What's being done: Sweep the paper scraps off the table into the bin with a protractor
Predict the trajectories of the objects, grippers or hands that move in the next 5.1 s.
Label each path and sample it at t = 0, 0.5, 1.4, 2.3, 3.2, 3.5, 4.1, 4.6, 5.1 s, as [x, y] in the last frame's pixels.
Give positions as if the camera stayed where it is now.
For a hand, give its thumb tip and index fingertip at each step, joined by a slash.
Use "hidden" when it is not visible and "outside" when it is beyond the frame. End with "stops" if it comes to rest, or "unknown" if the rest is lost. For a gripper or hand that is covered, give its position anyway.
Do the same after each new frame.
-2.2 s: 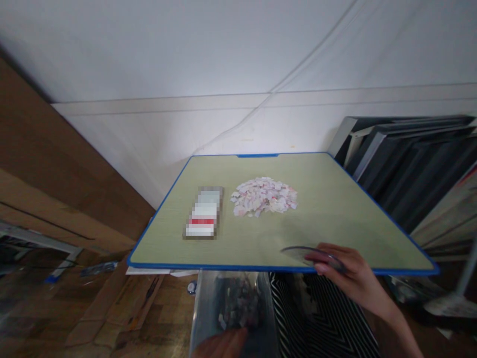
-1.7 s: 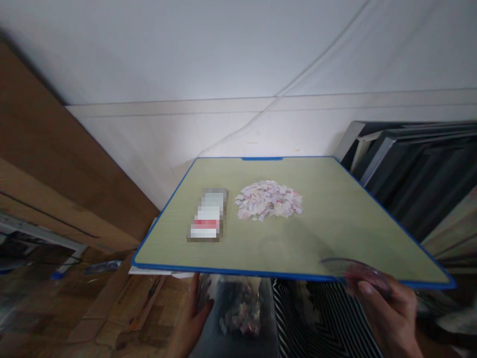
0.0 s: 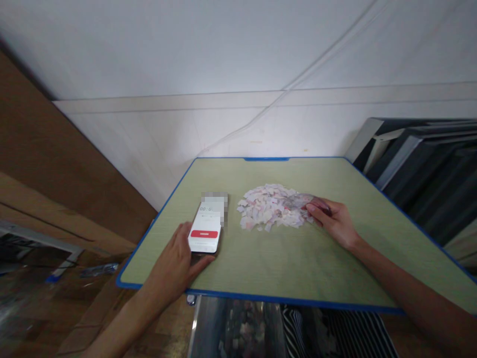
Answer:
clear plastic protractor: [306, 203] [301, 212] [294, 229] [293, 221] [298, 233] [298, 233] [306, 234] [318, 262] [294, 237]
smartphone with timer display: [208, 225] [217, 201] [220, 196] stops
white rectangular paper scrap: hidden hidden hidden hidden [275, 243] [275, 245] [285, 245] [315, 293] hidden
left hand: [209, 256]/[194, 224] [220, 216]/[211, 196] [235, 212]/[223, 221] [237, 216]/[225, 222] stops
right hand: [306, 206]/[309, 216] [300, 216]/[300, 222] [292, 230]/[295, 238] [292, 225]/[297, 234] [296, 235]/[303, 243] [296, 234]/[304, 243] [303, 235]/[318, 246] [317, 263]/[335, 261] [295, 239]/[314, 246]

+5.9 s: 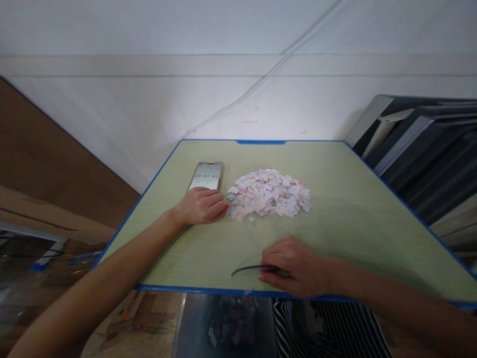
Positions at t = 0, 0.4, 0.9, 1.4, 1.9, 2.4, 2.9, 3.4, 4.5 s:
clear plastic protractor: [259, 271] [273, 223] [277, 224] [272, 232] [272, 229] [273, 229] [273, 228] [272, 228] [273, 232]
left hand: [229, 205]/[216, 211] [228, 205]/[215, 212] [228, 205]/[215, 213] [229, 206]/[216, 213] [228, 224]/[233, 231] [229, 238]/[246, 235] stops
right hand: [260, 279]/[272, 283] [274, 230]/[281, 238] [278, 227]/[286, 234] [273, 233]/[283, 243] [272, 232]/[281, 241] [273, 232]/[283, 241] [273, 232]/[283, 241] [271, 231]/[284, 240] [273, 235]/[290, 243]

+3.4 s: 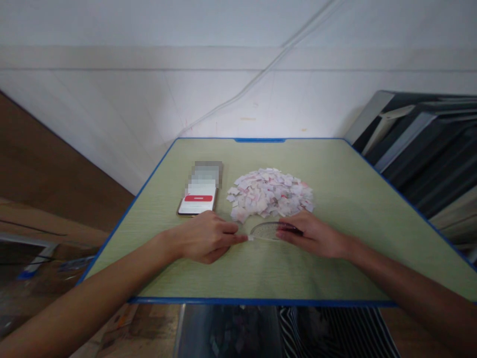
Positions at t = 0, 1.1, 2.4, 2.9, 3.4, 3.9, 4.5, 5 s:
clear plastic protractor: [275, 230] [276, 234] [272, 232] [324, 248] [326, 264] [330, 270] [268, 236] [253, 292]
tiny white paper scrap: [250, 238] [249, 241] [248, 236] [312, 273] [324, 302] hidden hidden hidden
left hand: [230, 243]/[248, 240] [231, 243]/[247, 241] [232, 225]/[236, 222] [219, 205]/[206, 218] [220, 204]/[206, 218] [219, 204]/[206, 218] [224, 206]/[210, 218] [228, 207]/[214, 219]
right hand: [274, 233]/[287, 242] [277, 237]/[294, 245] [274, 235]/[284, 243] [325, 248]/[347, 248] [330, 273]/[347, 262] [334, 278]/[351, 268] [270, 243]/[285, 252] [256, 306]/[275, 303]

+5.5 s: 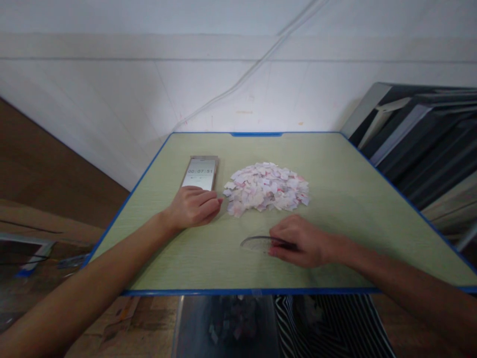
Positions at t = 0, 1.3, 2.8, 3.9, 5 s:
clear plastic protractor: [267, 244] [275, 209] [288, 218] [283, 228] [265, 276]
small bunch of white paper scraps: hidden hidden [256, 219] [252, 229] [252, 230]
right hand: [267, 252]/[283, 257] [278, 211]/[278, 212] [287, 218]/[294, 224] [284, 228]/[293, 235] [267, 279]/[273, 281]

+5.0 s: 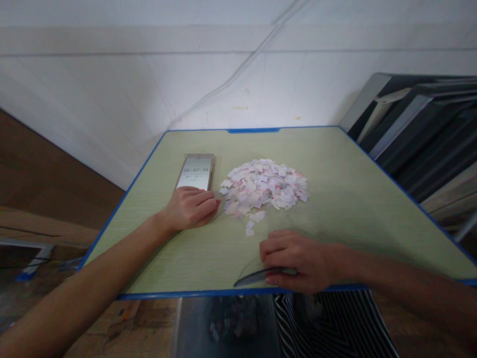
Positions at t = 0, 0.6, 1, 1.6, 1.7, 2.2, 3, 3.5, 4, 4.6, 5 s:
clear plastic protractor: [264, 275] [277, 222] [281, 217] [289, 207] [286, 208] [287, 215] [288, 220] [296, 219] [294, 223] [304, 246] [299, 261]
small bunch of white paper scraps: [250, 229] [255, 233] [257, 240] [257, 240] [257, 240] [257, 240] [257, 240] [257, 240] [287, 239] [301, 266] [305, 276]
right hand: [266, 278]/[272, 280] [281, 224]/[278, 228] [286, 220]/[285, 225] [284, 210]/[299, 219] [282, 212]/[297, 220] [284, 218]/[292, 226] [286, 220]/[291, 228] [292, 223]/[297, 231] [294, 228]/[298, 234] [306, 250]/[313, 251] [312, 261]/[324, 257]

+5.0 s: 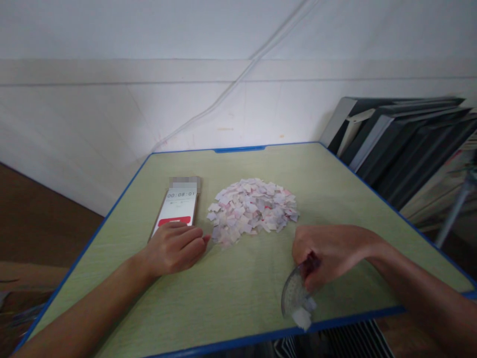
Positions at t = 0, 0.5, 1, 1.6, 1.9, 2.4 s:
clear plastic protractor: [297, 292] [319, 309] [295, 218] [290, 217] [295, 223] [299, 235]
small bunch of white paper scraps: [303, 315] [312, 339] hidden hidden hidden hidden
left hand: [209, 237]/[193, 254] [208, 237]/[192, 254] [208, 237]/[194, 256] [241, 290]/[218, 317] [241, 283]/[221, 309] [243, 283]/[222, 306]
right hand: [310, 291]/[321, 285] [330, 324]/[344, 310] [295, 222]/[293, 224] [285, 219]/[296, 228] [292, 223]/[302, 230] [299, 235]/[313, 239]

